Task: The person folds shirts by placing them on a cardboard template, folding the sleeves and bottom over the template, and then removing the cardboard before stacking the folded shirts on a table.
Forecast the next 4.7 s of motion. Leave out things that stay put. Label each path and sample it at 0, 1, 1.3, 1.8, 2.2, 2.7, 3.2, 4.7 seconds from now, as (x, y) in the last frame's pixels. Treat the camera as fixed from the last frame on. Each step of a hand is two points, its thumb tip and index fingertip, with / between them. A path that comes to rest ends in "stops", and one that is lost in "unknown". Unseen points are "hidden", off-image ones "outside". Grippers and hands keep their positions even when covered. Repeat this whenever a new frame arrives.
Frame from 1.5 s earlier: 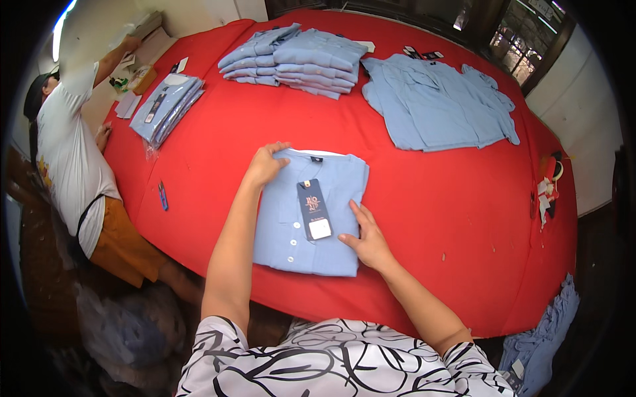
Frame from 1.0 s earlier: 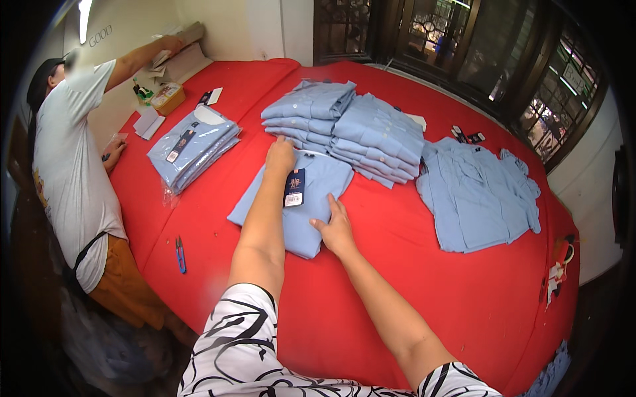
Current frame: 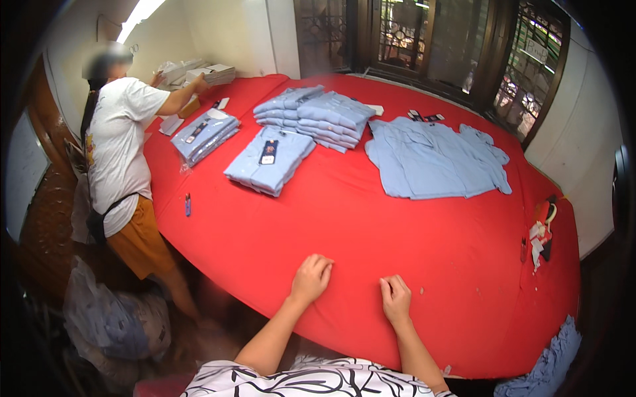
left hand: (329, 265)/(330, 262) (324, 261)/(325, 259) (325, 262)/(326, 260) (324, 261)/(326, 259) (323, 261)/(325, 259) (324, 261)/(325, 259) (292, 237)/(296, 231) (204, 146)/(176, 156)

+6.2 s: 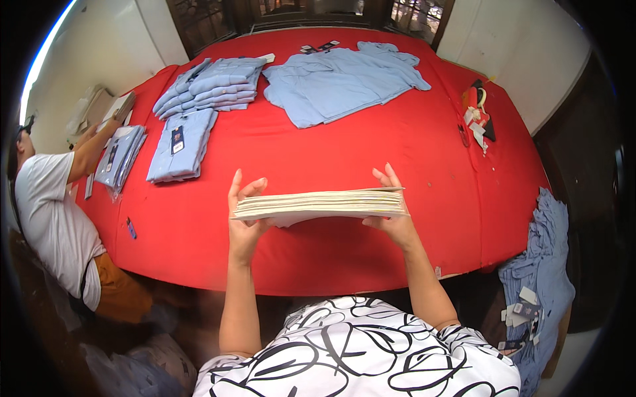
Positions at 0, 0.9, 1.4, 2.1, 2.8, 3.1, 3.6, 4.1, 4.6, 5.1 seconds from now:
stack of cardboard sheets: (319, 205) (309, 172) (326, 179) (314, 223) (316, 214) (313, 219) (321, 197) (301, 212) (328, 185) (324, 180)
left hand: (278, 215)/(243, 171) (285, 188)/(282, 188) (285, 189)/(259, 153) (229, 216)/(257, 196) (262, 168)/(279, 162) (274, 193)/(291, 183) (265, 192)/(282, 190) (246, 191)/(270, 182) (297, 141)/(313, 146) (320, 183)/(308, 176)
right hand: (361, 221)/(385, 166) (338, 190)/(345, 174) (383, 212)/(377, 180) (335, 275)/(321, 250) (356, 253)/(354, 216) (366, 269)/(364, 217) (412, 229)/(396, 209) (390, 228)/(365, 222) (328, 238)/(340, 162) (359, 201)/(343, 152)

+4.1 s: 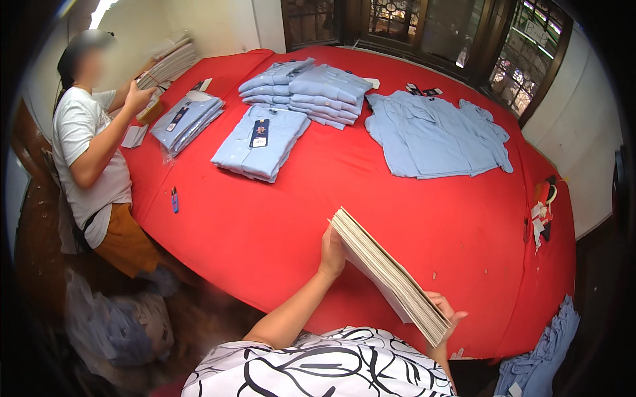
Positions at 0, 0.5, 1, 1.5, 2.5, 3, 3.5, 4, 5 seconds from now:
stack of cardboard sheets: (390, 275) (421, 256) (425, 254) (393, 233) (392, 261) (412, 255) (420, 253) (418, 251) (415, 252)
single cardboard sheet: hidden hidden hidden hidden hidden hidden hidden (452, 248) (459, 234)
left hand: (334, 225)/(354, 220) (398, 192)/(406, 200) (402, 241)/(390, 228) (408, 255)/(422, 254) (390, 266)/(387, 258) (424, 261)/(418, 240) (434, 256)/(423, 232) (433, 258)/(420, 228) (429, 259)/(419, 233)
right hand: (454, 311)/(432, 296) (414, 314)/(444, 240) (443, 282)/(450, 232) (404, 290)/(396, 245) (397, 281)/(402, 252) (428, 269)/(427, 243) (435, 269)/(434, 243) (462, 261)/(456, 238) (461, 256)/(460, 257)

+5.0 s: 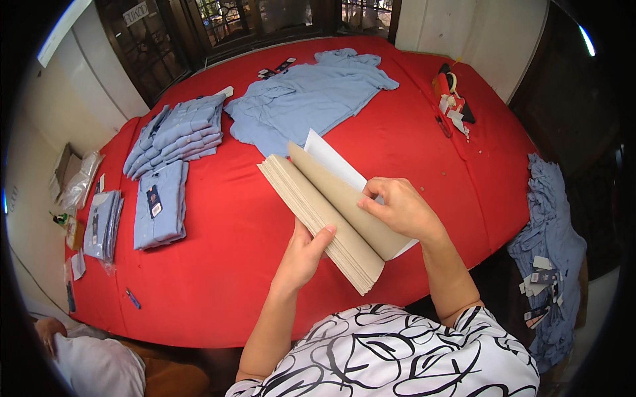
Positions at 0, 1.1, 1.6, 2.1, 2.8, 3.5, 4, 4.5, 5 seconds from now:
stack of cardboard sheets: (318, 223) (310, 230) (310, 234) (310, 231) (326, 220) (312, 226) (318, 224) (328, 217) (331, 214)
single cardboard sheet: (348, 181) (385, 156) (381, 186) (381, 182) hidden hidden hidden hidden hidden
single cardboard sheet: (345, 203) (369, 207) (369, 207) (371, 206) hidden hidden hidden hidden hidden
left hand: (331, 223)/(314, 203) (316, 234)/(304, 214) (316, 236)/(308, 218) (318, 234)/(306, 215) (332, 223)/(317, 206) (302, 227)/(298, 208) (311, 230)/(305, 208) (331, 219)/(321, 201) (334, 217)/(326, 200)
right hand: (363, 200)/(367, 200) (401, 190)/(402, 182) (362, 229)/(364, 207) (365, 227)/(365, 203) (336, 226)/(334, 204) (307, 239)/(320, 212) (344, 208)/(329, 199) (349, 214)/(337, 190) (345, 243)/(342, 188)

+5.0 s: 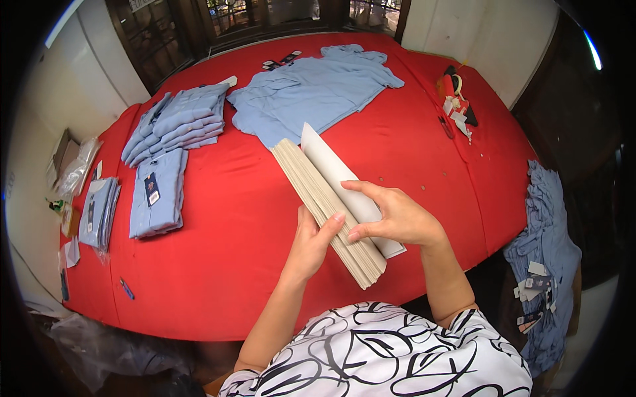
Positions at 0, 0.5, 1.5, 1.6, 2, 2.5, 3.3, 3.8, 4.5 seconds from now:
right hand: (348, 239)/(347, 184) (351, 232)/(346, 188) (356, 220)/(354, 201) (356, 224)/(355, 204) (360, 220)/(360, 204) (361, 221)/(363, 206) (361, 229)/(367, 212) stops

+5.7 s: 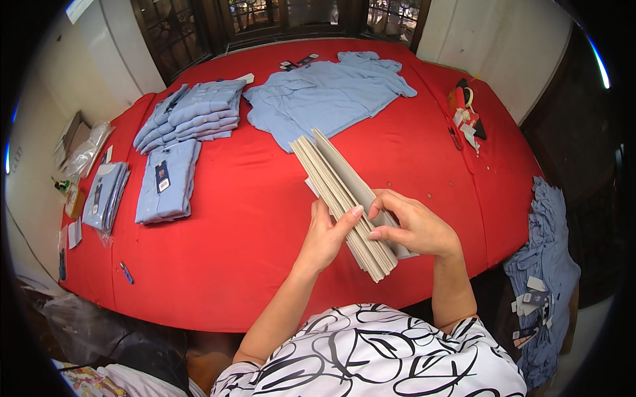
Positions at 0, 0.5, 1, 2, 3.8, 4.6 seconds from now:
right hand: (371, 233)/(377, 217) (371, 235)/(376, 216) (372, 235)/(376, 218) (384, 214)/(372, 200) (385, 218)/(376, 206) (370, 242)/(376, 214)

